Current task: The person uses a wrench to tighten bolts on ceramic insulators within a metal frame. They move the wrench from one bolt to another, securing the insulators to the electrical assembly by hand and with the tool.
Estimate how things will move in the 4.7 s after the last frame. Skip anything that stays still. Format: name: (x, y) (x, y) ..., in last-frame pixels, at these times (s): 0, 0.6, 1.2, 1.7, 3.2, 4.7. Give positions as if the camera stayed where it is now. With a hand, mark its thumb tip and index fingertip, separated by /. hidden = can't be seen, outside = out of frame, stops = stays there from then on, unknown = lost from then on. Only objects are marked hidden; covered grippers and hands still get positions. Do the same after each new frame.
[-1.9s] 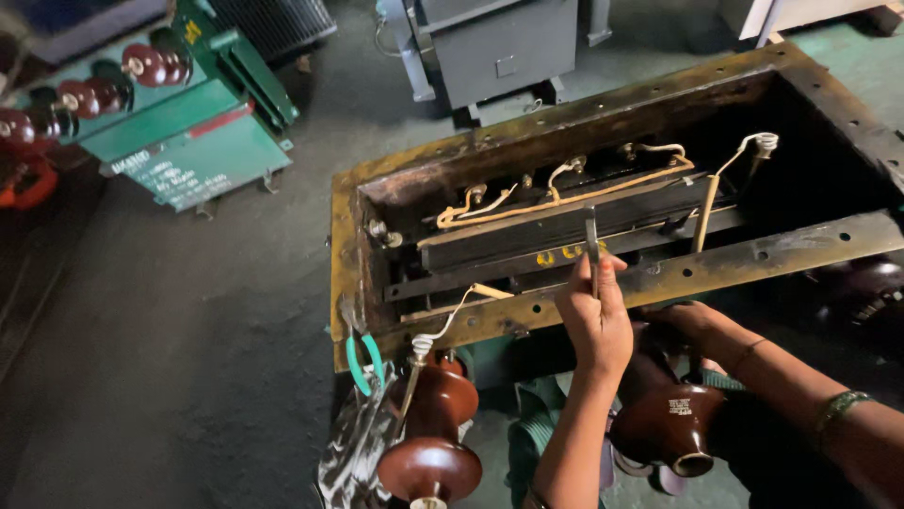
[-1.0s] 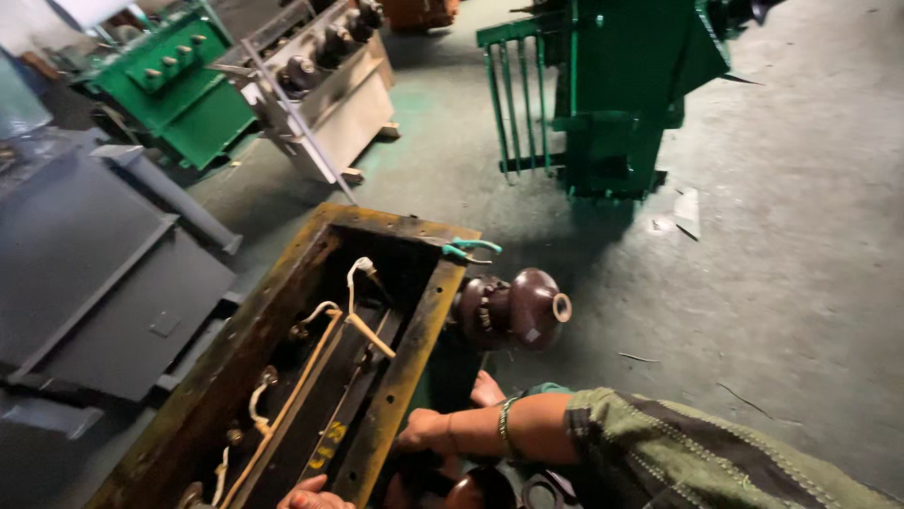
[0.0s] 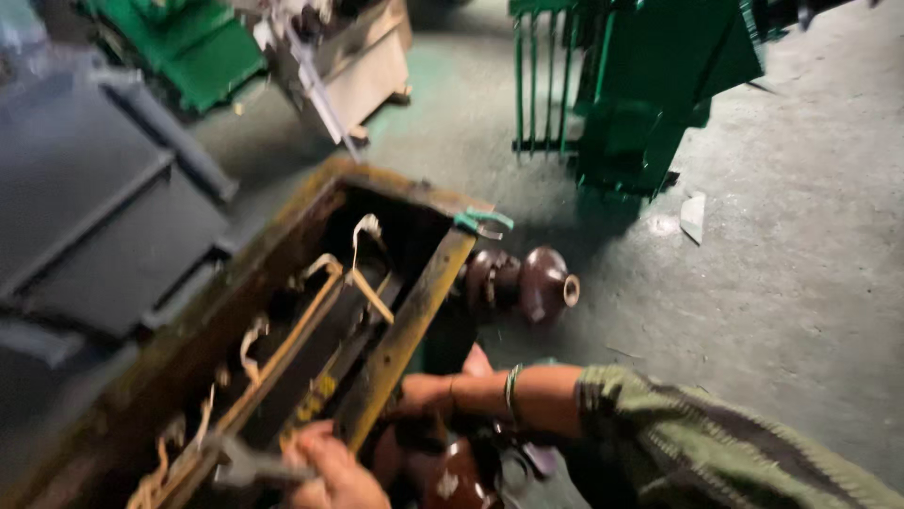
steel open-ended wrench: (275, 469) (411, 359) (444, 345) (431, 361) (445, 360) (447, 358)
left hand: (308, 431)/(333, 424) (410, 390)/(409, 395) (387, 411)/(385, 375) (389, 414)/(386, 359) (396, 413)/(378, 355) (395, 415)/(364, 356)
right hand: (386, 413)/(381, 404) (425, 360)/(410, 332) (469, 321)/(468, 317) (455, 333)/(452, 329) (474, 335)/(475, 332) (463, 332)/(469, 323)

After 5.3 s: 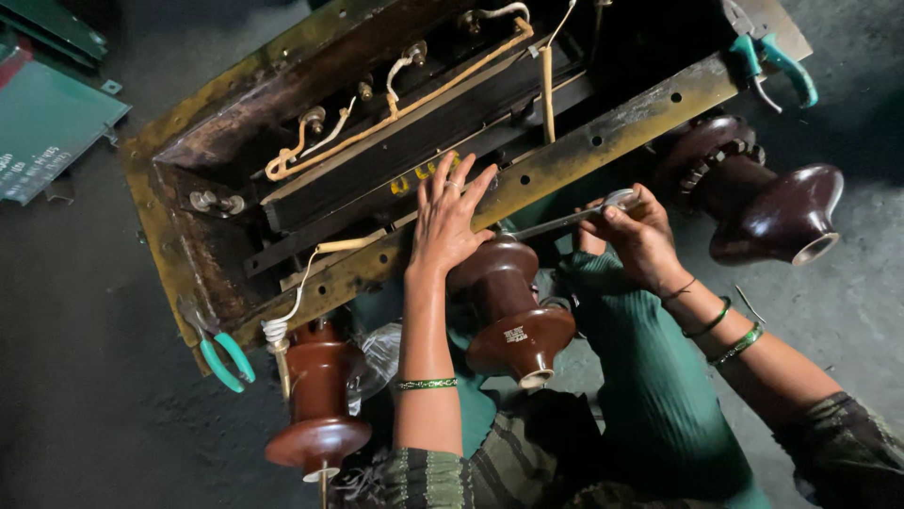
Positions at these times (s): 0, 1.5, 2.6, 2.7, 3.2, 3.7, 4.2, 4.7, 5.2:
steel open-ended wrench: (568, 221) (559, 199) (566, 216) (564, 216) (566, 216) (567, 217) (567, 216) (570, 214) (574, 213)
right hand: (614, 210)/(624, 201) (591, 191)/(600, 177) (613, 206)/(620, 202) (609, 203)/(619, 200) (475, 268)/(444, 254) (617, 205)/(628, 203) (610, 203)/(618, 200) (478, 250)/(448, 235) (623, 206)/(634, 205)

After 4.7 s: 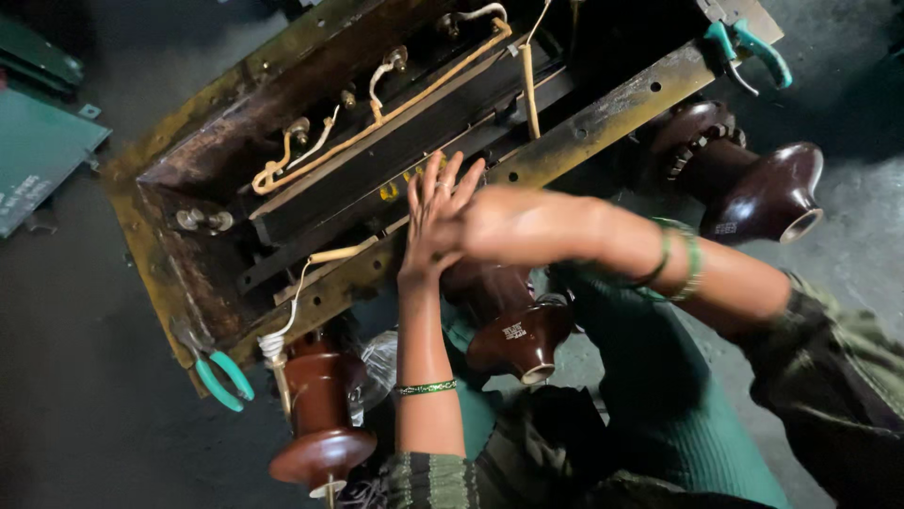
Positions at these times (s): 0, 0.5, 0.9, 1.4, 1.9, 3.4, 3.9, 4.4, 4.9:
steel open-ended wrench: (563, 208) (566, 206) (562, 209) (555, 203) (568, 199) (203, 347) (207, 333) (217, 332) (218, 330)
left hand: (487, 225)/(481, 158) (486, 239)/(483, 162) (485, 236)/(486, 163) (490, 240)/(487, 165) (491, 239)/(486, 165) (194, 326)/(234, 303) (200, 317)/(244, 298) (204, 317)/(247, 297) (207, 315)/(254, 295)
right hand: (475, 248)/(444, 235) (614, 196)/(624, 194) (606, 194)/(618, 193) (591, 191)/(609, 189) (611, 179)/(626, 174) (535, 199)/(533, 204) (520, 198)/(515, 186) (519, 200)/(525, 205) (518, 198)/(514, 200)

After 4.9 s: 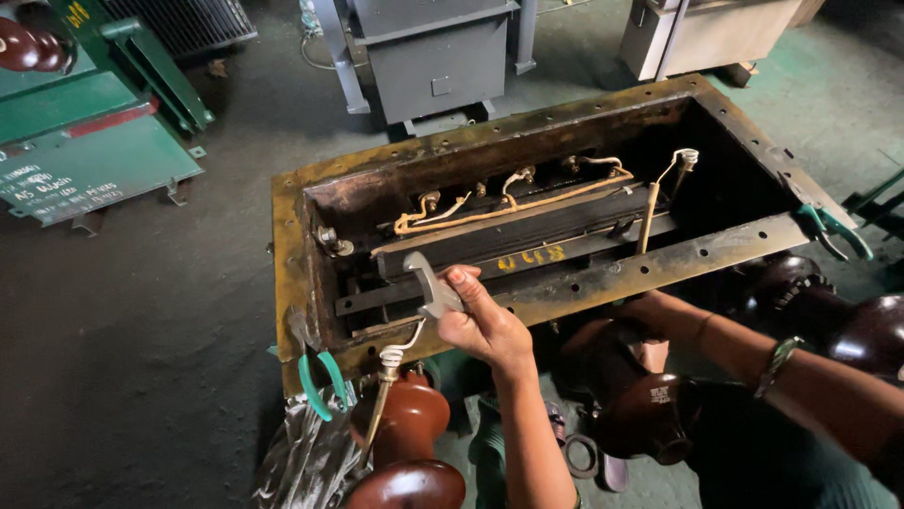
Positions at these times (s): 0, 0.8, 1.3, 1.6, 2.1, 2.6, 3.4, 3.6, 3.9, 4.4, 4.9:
steel open-ended wrench: (442, 293) (454, 287) (460, 286) (459, 288) (457, 288) (453, 293) (455, 297) (456, 295) (454, 294) (449, 299) (440, 290)
right hand: (604, 308)/(595, 311) (628, 326)/(606, 312) (616, 312)/(601, 317) (621, 312)/(611, 328) (619, 317)/(604, 319) (615, 319)/(603, 324) (599, 314)/(599, 325) (598, 321)/(594, 328) (616, 335)/(593, 320) (602, 315)/(596, 324) (633, 355)/(636, 360)

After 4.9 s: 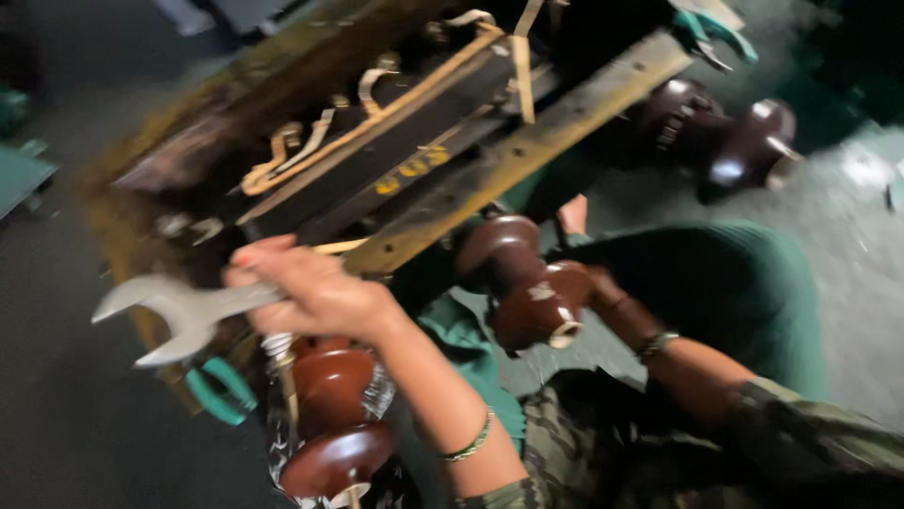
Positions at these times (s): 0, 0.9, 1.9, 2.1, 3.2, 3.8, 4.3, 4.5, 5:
steel open-ended wrench: (240, 300) (329, 276) (203, 305) (191, 348) (234, 330) (432, 301) (478, 211) (480, 209) (457, 224)
left hand: (247, 253)/(283, 249) (346, 231)/(353, 238) (212, 295)/(264, 274) (192, 335)/(239, 311) (237, 330)/(276, 308) (439, 317)/(438, 301) (450, 247)/(445, 239) (459, 231)/(450, 222) (455, 242)/(445, 231)
right hand: (565, 228)/(569, 232) (507, 209)/(507, 199) (448, 261)/(454, 250) (449, 245)/(454, 230) (472, 209)/(477, 199) (434, 315)/(408, 300) (505, 174)/(499, 160) (511, 183)/(507, 170) (432, 291)/(400, 254)

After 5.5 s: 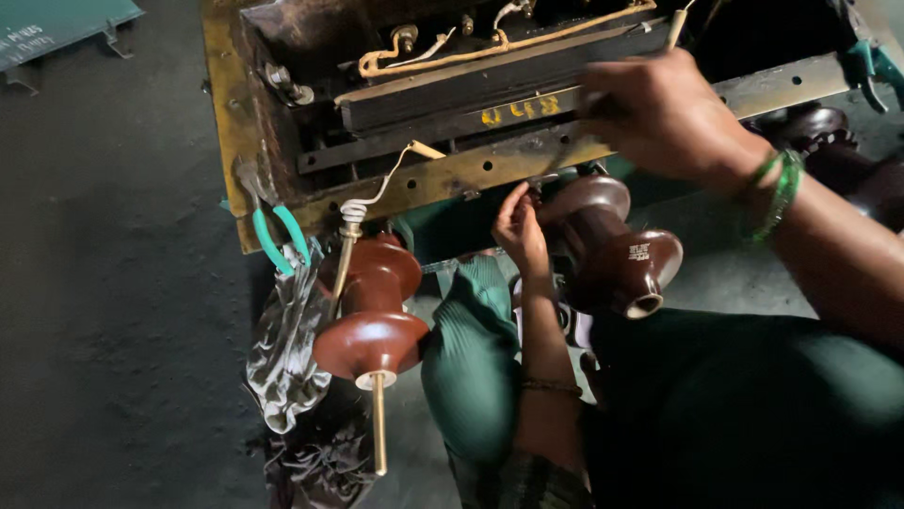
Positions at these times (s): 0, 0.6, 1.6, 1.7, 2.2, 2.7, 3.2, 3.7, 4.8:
steel open-ended wrench: (565, 148) (594, 165) (604, 168) (606, 168) (526, 191) (610, 166) (614, 166) (600, 173) (639, 143)
right hand: (583, 127)/(584, 112) (627, 149)/(634, 135) (633, 159)/(642, 151) (638, 156)/(649, 150) (496, 249)/(488, 246) (644, 158)/(654, 144) (657, 149)/(666, 141) (638, 156)/(645, 146) (661, 144)/(663, 124)

